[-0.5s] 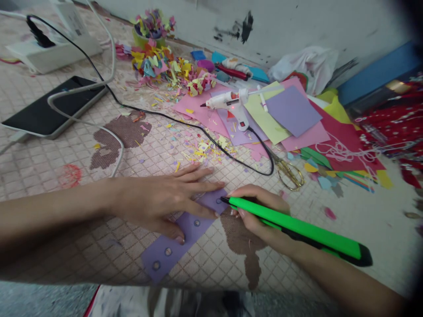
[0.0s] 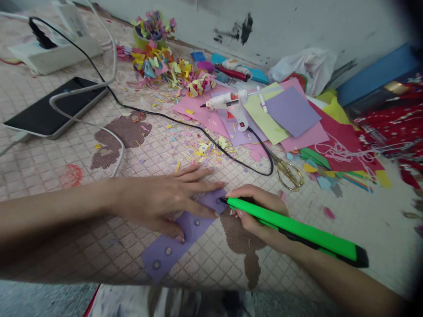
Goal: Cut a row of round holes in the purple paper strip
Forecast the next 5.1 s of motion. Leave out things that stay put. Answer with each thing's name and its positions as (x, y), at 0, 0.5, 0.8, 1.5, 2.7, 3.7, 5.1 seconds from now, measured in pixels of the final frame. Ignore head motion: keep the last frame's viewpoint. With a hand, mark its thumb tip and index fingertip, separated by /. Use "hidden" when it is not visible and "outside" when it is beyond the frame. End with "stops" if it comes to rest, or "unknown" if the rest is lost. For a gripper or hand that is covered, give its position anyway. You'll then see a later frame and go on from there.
green and black utility knife: (295, 229) (294, 226) (292, 227) (292, 226) (293, 228) (309, 219) (316, 223)
purple paper strip with holes: (186, 232) (185, 233) (185, 232) (185, 232) (185, 234) (201, 234) (205, 238)
left hand: (184, 241)/(215, 218) (183, 241)/(215, 219) (183, 239)/(216, 218) (182, 240)/(215, 217) (184, 243)/(216, 217) (191, 248)/(222, 221) (195, 251)/(225, 220)
right hand: (235, 209)/(228, 201) (237, 207)/(228, 199) (235, 208)/(227, 201) (237, 208)/(229, 200) (239, 208)/(230, 200) (248, 201)/(243, 192) (252, 199)/(247, 191)

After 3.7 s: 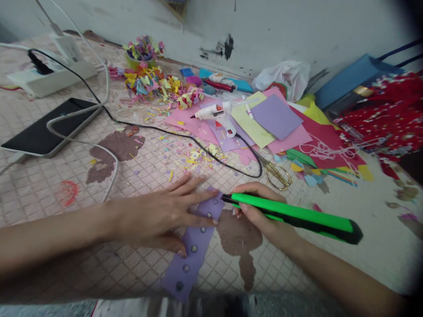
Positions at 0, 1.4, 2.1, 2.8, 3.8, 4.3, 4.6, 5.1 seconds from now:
green and black utility knife: (292, 216) (298, 219) (284, 219) (281, 218) (280, 212) (286, 206) (290, 203) (289, 203)
purple paper strip with holes: (196, 240) (201, 243) (202, 244) hidden (201, 244) (202, 245) (203, 244) (213, 246)
right hand: (238, 204)/(233, 195) (242, 201)/(237, 194) (233, 208)/(226, 202) (234, 207)/(223, 205) (231, 207)/(224, 201) (237, 201)/(232, 196) (241, 195)/(237, 188) (241, 194)/(236, 188)

